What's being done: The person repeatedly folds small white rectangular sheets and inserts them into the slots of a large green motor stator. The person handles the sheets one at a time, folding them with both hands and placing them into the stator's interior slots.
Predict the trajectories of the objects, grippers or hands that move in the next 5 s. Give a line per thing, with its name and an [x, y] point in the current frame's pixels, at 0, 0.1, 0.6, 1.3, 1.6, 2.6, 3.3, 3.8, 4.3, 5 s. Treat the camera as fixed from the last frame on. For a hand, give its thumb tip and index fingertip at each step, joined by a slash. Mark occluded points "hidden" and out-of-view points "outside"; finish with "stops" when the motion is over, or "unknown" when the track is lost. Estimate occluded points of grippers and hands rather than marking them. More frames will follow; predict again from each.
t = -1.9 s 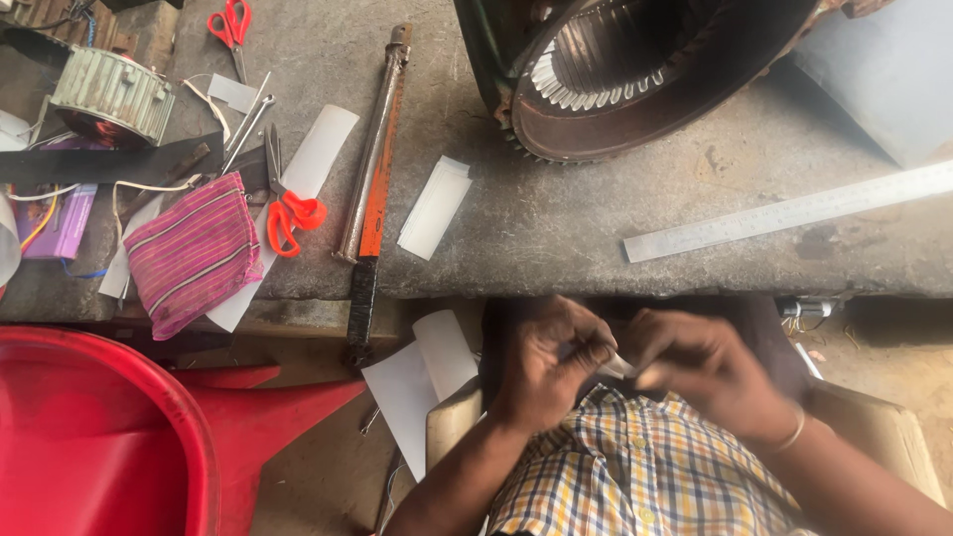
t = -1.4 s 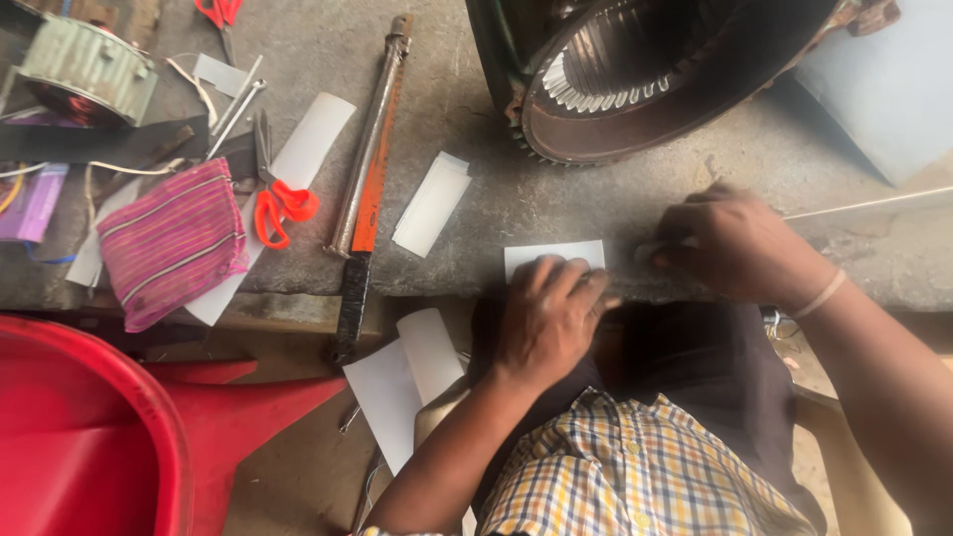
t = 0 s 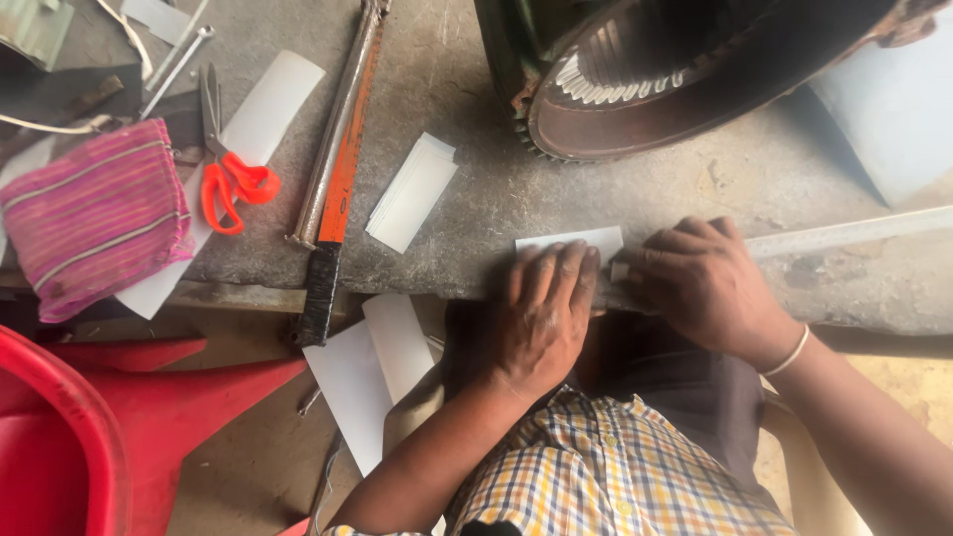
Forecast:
small white rectangular sheet: [569, 247] [569, 248] [558, 258] [570, 257] [571, 254] [611, 350] [604, 332] [727, 108] [725, 86] [716, 87]
long steel ruler: [826, 237] [834, 246] [844, 233] [813, 229] [810, 218] [832, 237] stops
left hand: [583, 290]/[584, 249] [586, 297]/[587, 252] [566, 289]/[578, 276] [597, 315]/[620, 285] [596, 309]/[628, 274] [606, 370]/[598, 359] [572, 340]/[576, 308] [576, 315]/[580, 284] [571, 313]/[573, 289] [572, 311]/[575, 291]
right hand: [639, 292]/[626, 259] [648, 295]/[639, 268] [682, 243]/[670, 237] [631, 254]/[624, 231] [630, 227]/[620, 208] [624, 352]/[611, 343] [580, 357]/[594, 305] [712, 103]/[729, 93] [707, 79]/[726, 69] [705, 106]/[717, 122]

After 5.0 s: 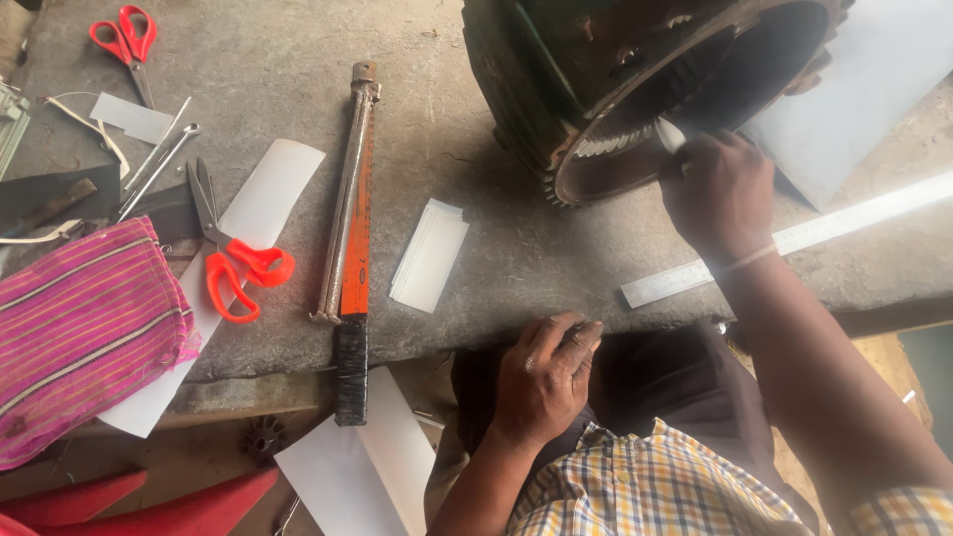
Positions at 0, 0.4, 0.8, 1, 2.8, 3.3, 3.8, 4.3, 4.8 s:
small white rectangular sheet: [429, 256] [429, 256] [429, 256] [429, 256] [429, 256] [429, 256] [429, 256] [412, 247] [646, 384]
right hand: [665, 151]/[676, 163] [670, 143]/[669, 136] [666, 136]/[663, 123] [664, 135]/[663, 121] [761, 88]/[736, 83] [812, 92]/[786, 76] [709, 255]/[699, 232] [717, 341]/[708, 315] [641, 349]/[635, 326]

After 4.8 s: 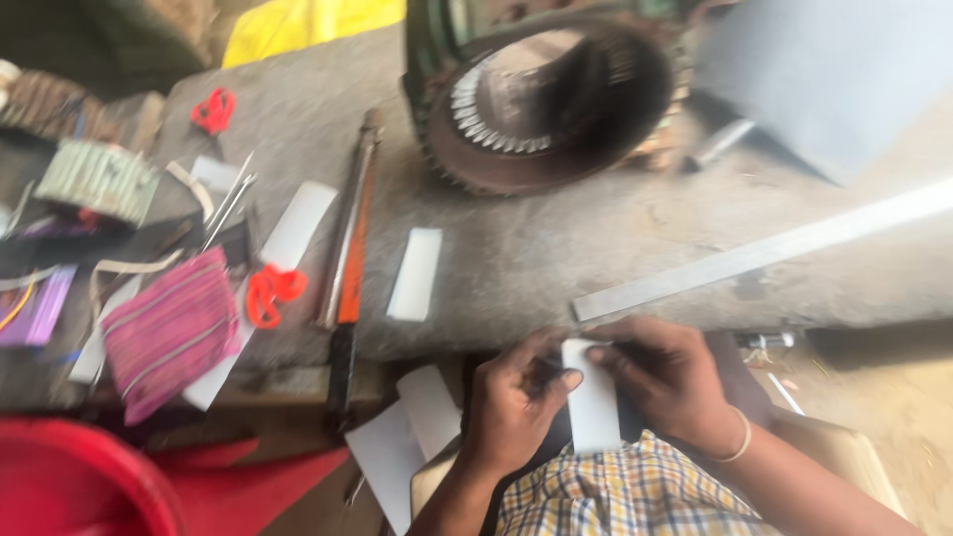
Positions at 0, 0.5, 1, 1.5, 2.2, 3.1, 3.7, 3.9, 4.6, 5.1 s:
small white rectangular sheet: [591, 395] [620, 412] [623, 415] [612, 402] [609, 404] [608, 383] [625, 411] [635, 420] [630, 427] [623, 415]
left hand: [573, 376]/[569, 344] [593, 365]/[589, 351] [611, 372]/[607, 360] [607, 377]/[602, 371] [601, 377]/[602, 374] [584, 360]/[585, 365] [618, 375]/[617, 360] [623, 381]/[618, 368] [619, 384]/[616, 376] [611, 384]/[610, 381]
right hand: [596, 361]/[590, 339] [628, 369]/[619, 355] [635, 370]/[627, 364] [625, 372]/[621, 374] [635, 373]/[623, 384] [627, 393]/[606, 381] [645, 376]/[639, 364] [642, 380]/[635, 368] [639, 382]/[634, 375] [632, 379]/[627, 375]

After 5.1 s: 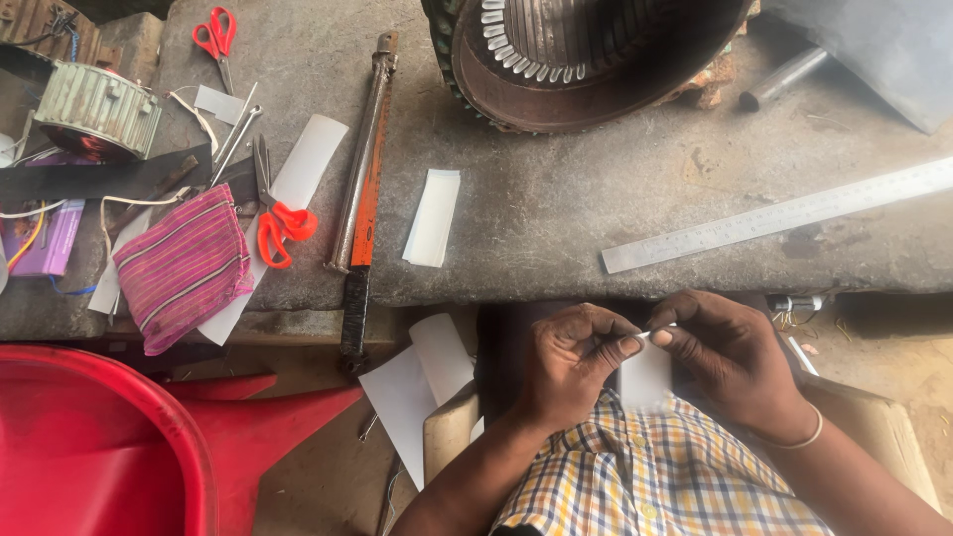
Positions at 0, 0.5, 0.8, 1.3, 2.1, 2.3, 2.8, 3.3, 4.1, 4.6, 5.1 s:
small white rectangular sheet: [645, 372] [631, 377] [648, 370] [639, 384] [579, 254] [582, 253] [557, 256] [565, 252] [567, 252] stops
long steel ruler: [792, 213] [792, 213] [792, 213] [792, 213] [811, 202] [799, 203] outside [952, 147] [839, 194] [789, 207] [792, 186]
left hand: [636, 341]/[634, 337] [632, 349]/[635, 348] [655, 350]/[657, 348] [641, 373]/[640, 366] [635, 313]/[627, 265] [610, 305]/[629, 278] [593, 306]/[610, 269] [603, 303]/[587, 254] [627, 310]/[619, 267] [615, 306]/[625, 278] [605, 298]/[609, 259]
right hand: [657, 337]/[653, 333] [662, 340]/[650, 348] [690, 351]/[687, 348] [668, 370]/[672, 367] [671, 245]/[663, 221] [645, 274]/[627, 235] [608, 238]/[596, 207] [630, 283]/[613, 252] [680, 228]/[668, 215] [631, 268]/[621, 234] [632, 246]/[617, 220]

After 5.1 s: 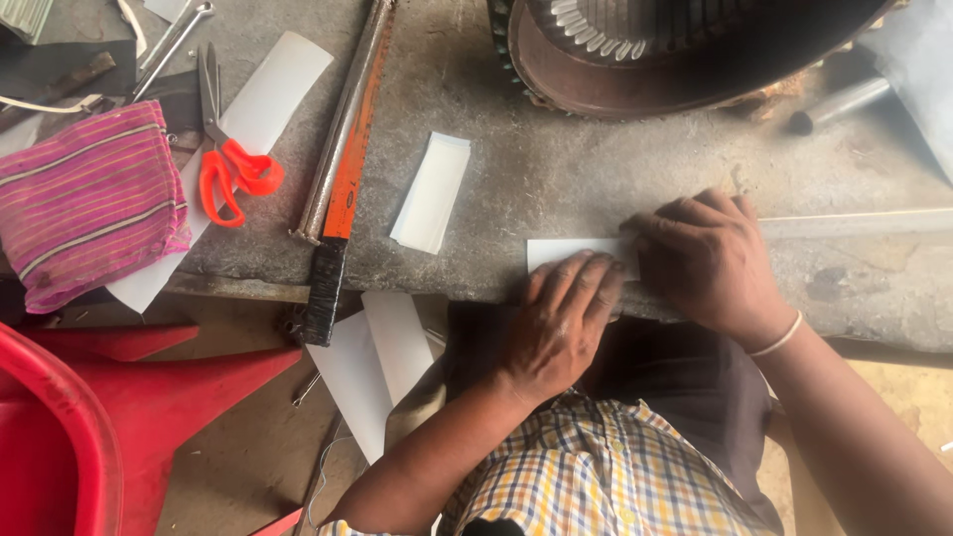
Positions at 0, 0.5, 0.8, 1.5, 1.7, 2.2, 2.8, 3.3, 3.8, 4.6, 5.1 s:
small white rectangular sheet: [579, 256] [551, 287] [618, 349] [680, 130] [674, 81] [668, 70] [668, 37] [669, 53] hidden hidden hidden
long steel ruler: [834, 226] [823, 246] stops
large green motor stator: [688, 36] [688, 36] [688, 36] [688, 36] [688, 36] [688, 36] [688, 36] [688, 36] [688, 36] [688, 36] outside
left hand: [605, 307]/[619, 267] [599, 320]/[597, 309] [612, 355]/[603, 343] [563, 304]/[547, 252] [569, 302]/[564, 258] [565, 310]/[567, 273] [566, 313]/[569, 276] [564, 318]/[567, 281] [563, 319]/[566, 281] [442, 54]/[467, 37] outside
right hand: [644, 257]/[633, 226] [640, 320]/[632, 286] [633, 353]/[624, 339] [649, 130]/[678, 120] [663, 64]/[678, 65] [650, 62]/[675, 42] [662, 63]/[669, 81] [663, 55]/[669, 70] [682, 51]/[708, 33] [916, 72]/outside [781, 38]/outside

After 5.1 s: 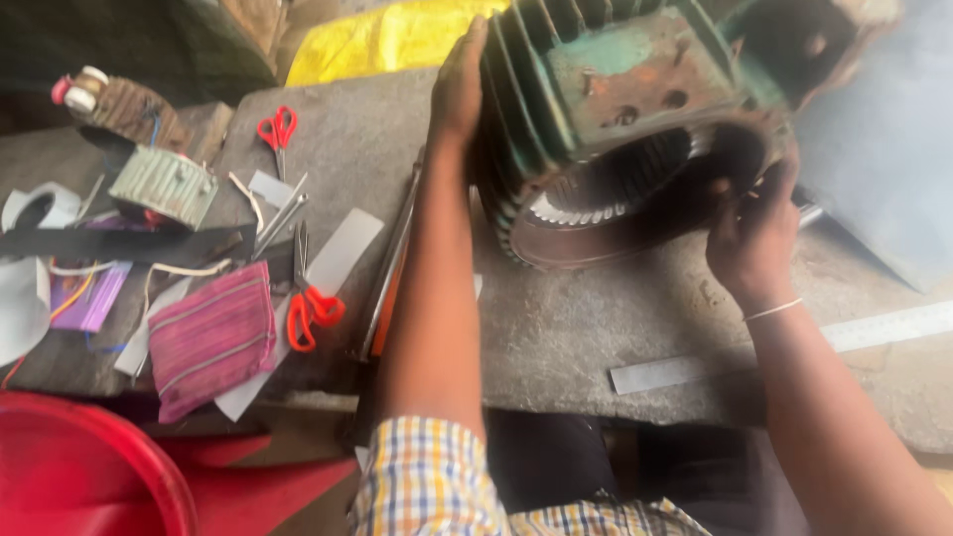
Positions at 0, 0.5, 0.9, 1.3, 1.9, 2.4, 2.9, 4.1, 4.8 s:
small white rectangular sheet: [460, 315] [458, 313] [414, 288] [626, 509] [658, 507] [652, 507] [639, 485] [649, 515] [578, 448]
large green motor stator: [633, 119] [603, 202] stops
left hand: outside [471, 289]/[445, 263] [425, 275]/[418, 264] [622, 444]/[617, 434] [645, 451]/[643, 435] [645, 452]/[640, 440] [638, 451]/[634, 449] [641, 484]/[636, 480] [583, 460]/[575, 454]

